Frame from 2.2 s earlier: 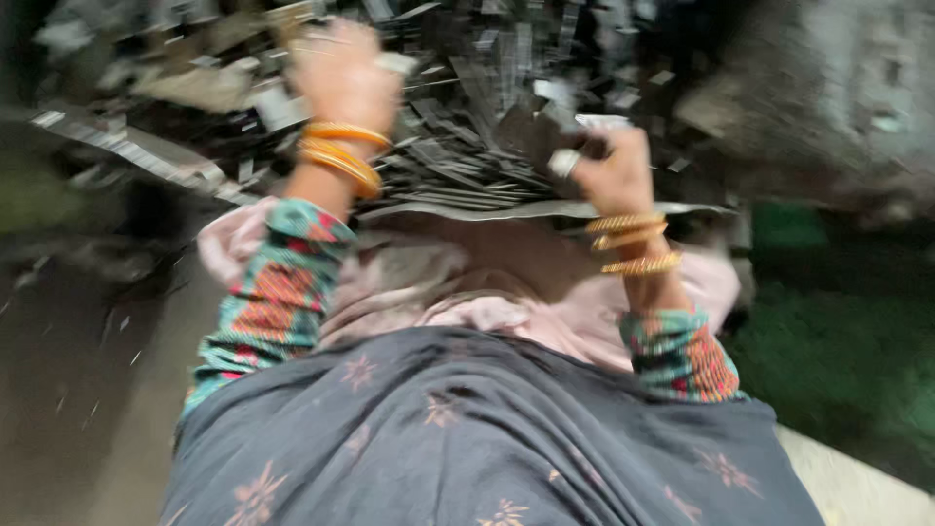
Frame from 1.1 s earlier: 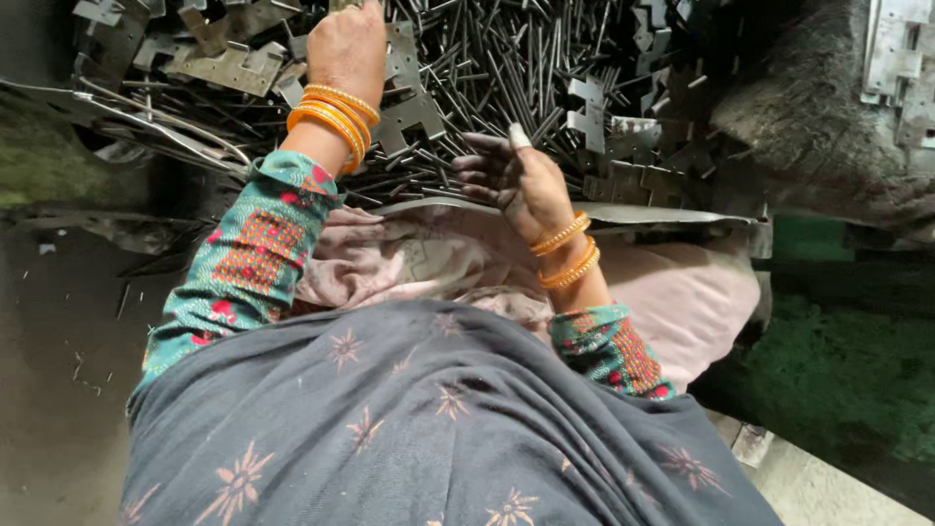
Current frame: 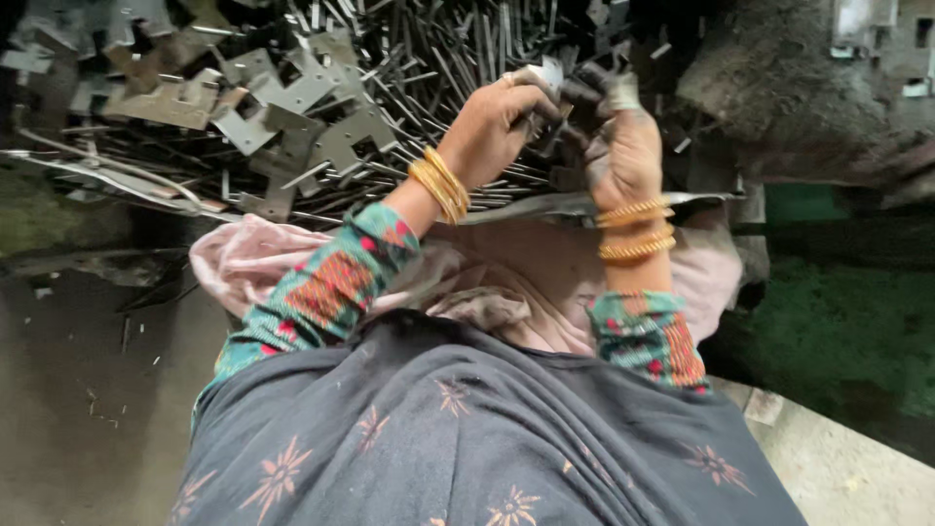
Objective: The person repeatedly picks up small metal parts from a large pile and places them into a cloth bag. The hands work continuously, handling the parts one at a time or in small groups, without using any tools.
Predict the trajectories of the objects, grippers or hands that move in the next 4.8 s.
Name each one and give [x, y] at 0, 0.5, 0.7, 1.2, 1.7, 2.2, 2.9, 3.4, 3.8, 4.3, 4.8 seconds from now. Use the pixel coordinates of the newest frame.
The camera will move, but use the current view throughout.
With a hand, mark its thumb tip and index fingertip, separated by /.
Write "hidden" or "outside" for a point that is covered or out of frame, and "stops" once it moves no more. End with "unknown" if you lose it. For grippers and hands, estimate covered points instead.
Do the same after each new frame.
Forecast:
notched metal hinge plate: [573, 124] [561, 106] [632, 114] [596, 122] [609, 126] [546, 130] [491, 181] hidden hidden hidden hidden
notched metal hinge plate: [526, 99] [526, 99] [526, 99] [526, 99] [570, 64] [544, 113] [466, 199] hidden hidden hidden hidden
notched metal hinge plate: hidden hidden hidden hidden hidden hidden hidden [319, 92] [499, 40] [470, 48] [470, 48]
left hand: [541, 118]/[560, 108] [498, 102]/[486, 85] [503, 123]/[495, 111] [503, 88]/[479, 86] [522, 89]/[494, 89] [518, 138]/[514, 126] [396, 141]/[396, 110] [311, 130]/[305, 115] [475, 94]/[479, 85] [428, 164]/[443, 143] [425, 73]/[416, 51]
right hand: [624, 91]/[598, 79] [554, 106]/[555, 83] [656, 90]/[637, 77] [619, 88]/[589, 84] [611, 98]/[600, 85] [538, 113]/[533, 106] [521, 205]/[515, 181] outside [722, 86]/[727, 90] [546, 22]/[556, 22] [506, 1]/[531, 3]

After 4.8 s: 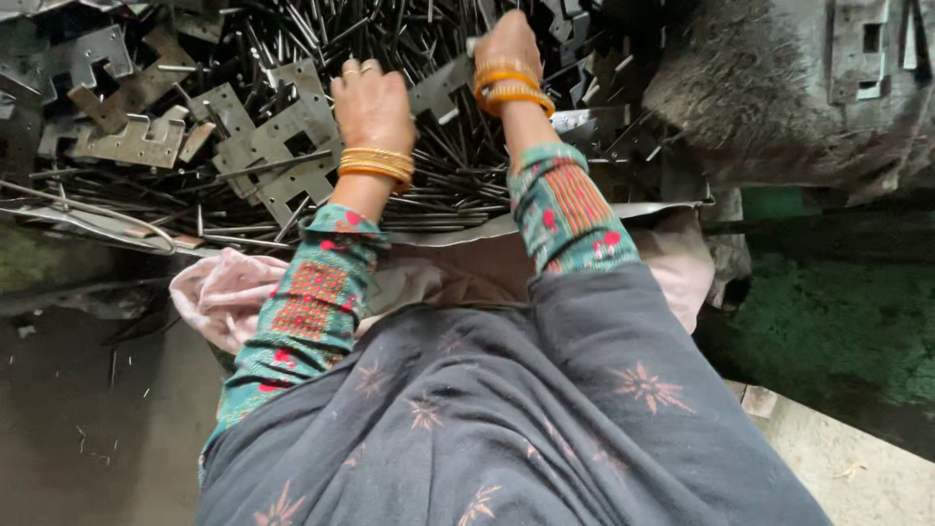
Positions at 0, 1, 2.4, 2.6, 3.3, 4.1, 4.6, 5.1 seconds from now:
notched metal hinge plate: hidden [682, 162] [552, 174] [561, 176] [540, 224] hidden hidden hidden
notched metal hinge plate: [443, 88] [519, 101] hidden hidden hidden hidden hidden hidden
notched metal hinge plate: hidden hidden hidden hidden hidden hidden [516, 66] [655, 51]
left hand: [403, 111]/[393, 90] [505, 126]/[494, 107] [501, 92]/[491, 79] [547, 118]/[541, 112] [511, 197]/[507, 190] [478, 174]/[461, 174] [465, 143]/[463, 139] [487, 114]/[479, 106]
right hand: [480, 37]/[505, 38] [710, 135]/[693, 120] [560, 151]/[544, 135] [600, 143]/[557, 134] [550, 235]/[553, 200] [495, 149]/[482, 136] [531, 73]/[531, 72] outside

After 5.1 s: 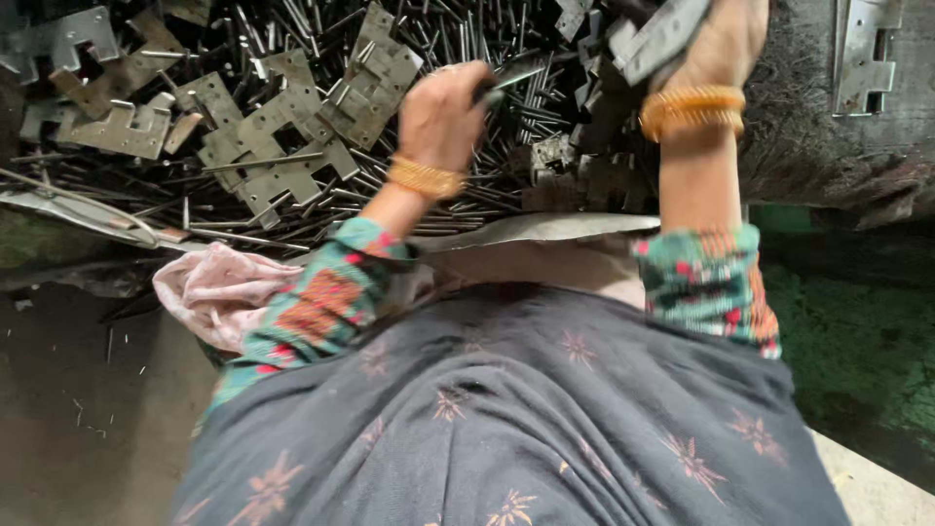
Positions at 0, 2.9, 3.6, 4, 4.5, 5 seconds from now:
notched metal hinge plate: hidden hidden [533, 110] [577, 149] [538, 164] [478, 168]
notched metal hinge plate: hidden [481, 100] [465, 82] [483, 128] [422, 137] [445, 125]
left hand: [489, 99]/[481, 92] [328, 80]/[334, 58] [436, 72]/[421, 58] [449, 124]/[450, 116] [395, 171]/[374, 141] [421, 136]/[418, 129]
right hand: outside [428, 135]/[374, 156] [540, 104]/[543, 105] [599, 109]/[582, 109] [544, 141]/[533, 127] [515, 135]/[490, 130]

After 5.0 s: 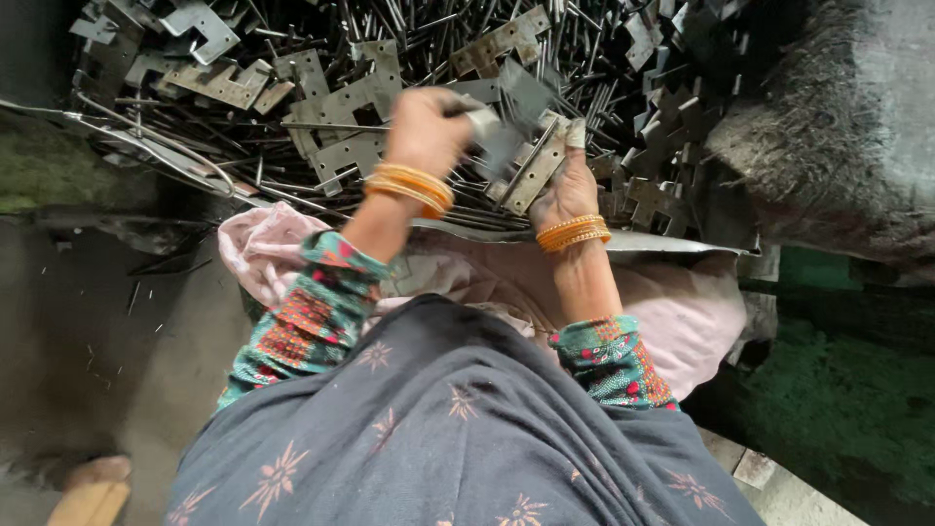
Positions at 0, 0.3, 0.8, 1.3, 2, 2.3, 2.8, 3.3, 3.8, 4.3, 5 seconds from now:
notched metal hinge plate: [532, 164] [509, 147] [568, 122] hidden hidden hidden hidden hidden hidden hidden hidden
notched metal hinge plate: [508, 117] [500, 144] [565, 123] hidden hidden hidden hidden hidden hidden hidden hidden
notched metal hinge plate: hidden hidden hidden hidden [576, 80] [638, 61] [571, 92] [506, 123] [546, 134] hidden hidden
notched metal hinge plate: hidden hidden hidden hidden hidden hidden hidden hidden [187, 19] [507, 21] hidden
left hand: [487, 124]/[484, 117] [496, 164]/[465, 150] [322, 48]/[315, 51] [395, 2]/outside [463, 48]/[458, 40] [512, 35]/[520, 12] [578, 93]/[570, 71] [490, 155]/[482, 140] [223, 16]/[219, 30] [468, 76]/[457, 77] [484, 65]/[485, 45]
right hand: [574, 135]/[548, 129] [513, 136]/[521, 123] [596, 150]/[607, 130] [779, 43]/[845, 10] [593, 93]/[585, 79] [625, 61]/[629, 62] [613, 117]/[571, 99] [529, 109]/[523, 106] [561, 155]/[569, 131] [831, 66]/[827, 79] [591, 109]/[593, 88]

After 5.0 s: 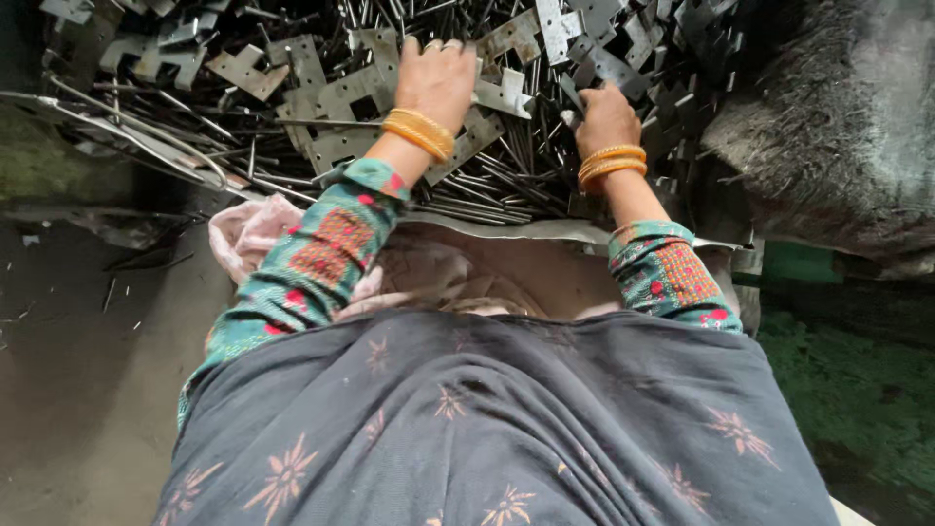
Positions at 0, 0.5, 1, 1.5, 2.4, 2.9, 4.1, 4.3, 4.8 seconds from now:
notched metal hinge plate: [573, 99] [626, 105] [551, 162] [495, 170] hidden hidden hidden hidden hidden
notched metal hinge plate: hidden [465, 76] [523, 119] [481, 173] hidden hidden hidden hidden hidden
notched metal hinge plate: hidden hidden hidden hidden hidden [599, 92] [590, 211] [585, 209] [481, 238]
left hand: [463, 81]/[463, 61] [451, 84]/[438, 66] [496, 126]/[495, 110] [471, 196]/[475, 185] [293, 28]/[256, 4] [446, 146]/[443, 131] [616, 163]/[638, 124] [584, 152]/[586, 102] [471, 210]/[477, 199]
right hand: [571, 124]/[573, 102] [624, 84]/[618, 79] [558, 137]/[544, 129] [497, 151]/[519, 104] [912, 74]/[911, 90] [574, 97]/[577, 74] [629, 147]/[580, 130] [609, 141]/[580, 128] [513, 223]/[515, 189]

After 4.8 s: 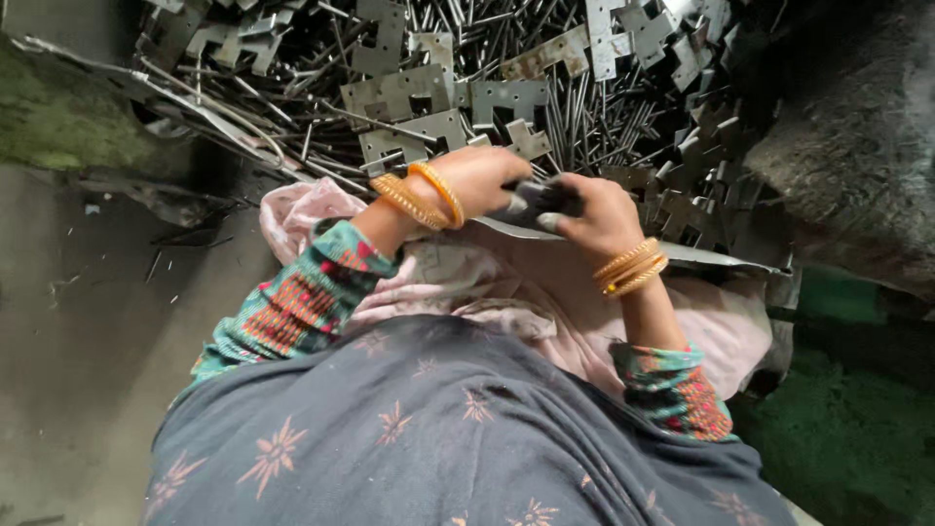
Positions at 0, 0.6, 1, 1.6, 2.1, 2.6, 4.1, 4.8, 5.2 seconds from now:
notched metal hinge plate: [529, 202] outside outside outside outside outside hidden hidden hidden
notched metal hinge plate: hidden hidden hidden [672, 121] [706, 164] [590, 169] hidden hidden hidden
rusty notched hinge plate: [545, 56] [545, 56] [556, 63] [571, 72] [521, 73] [556, 172] hidden hidden hidden
notched metal hinge plate: hidden hidden hidden hidden hidden hidden [670, 150] [679, 186] [631, 184]
left hand: [508, 200]/[514, 190] [442, 31]/[441, 14] [674, 77]/[646, 84] [555, 68]/[544, 66] [496, 69]/[492, 27] [550, 193]/[535, 173] [565, 196]/[589, 188] [605, 43]/[613, 34] [551, 133]/[559, 111]
right hand: [547, 217]/[553, 185] [922, 176]/outside [639, 168]/[666, 128] [662, 151]/[689, 145] [719, 149]/[722, 122] [573, 157]/[565, 139] [636, 143]/[632, 125] [695, 161]/[692, 151] [653, 154]/[640, 141]

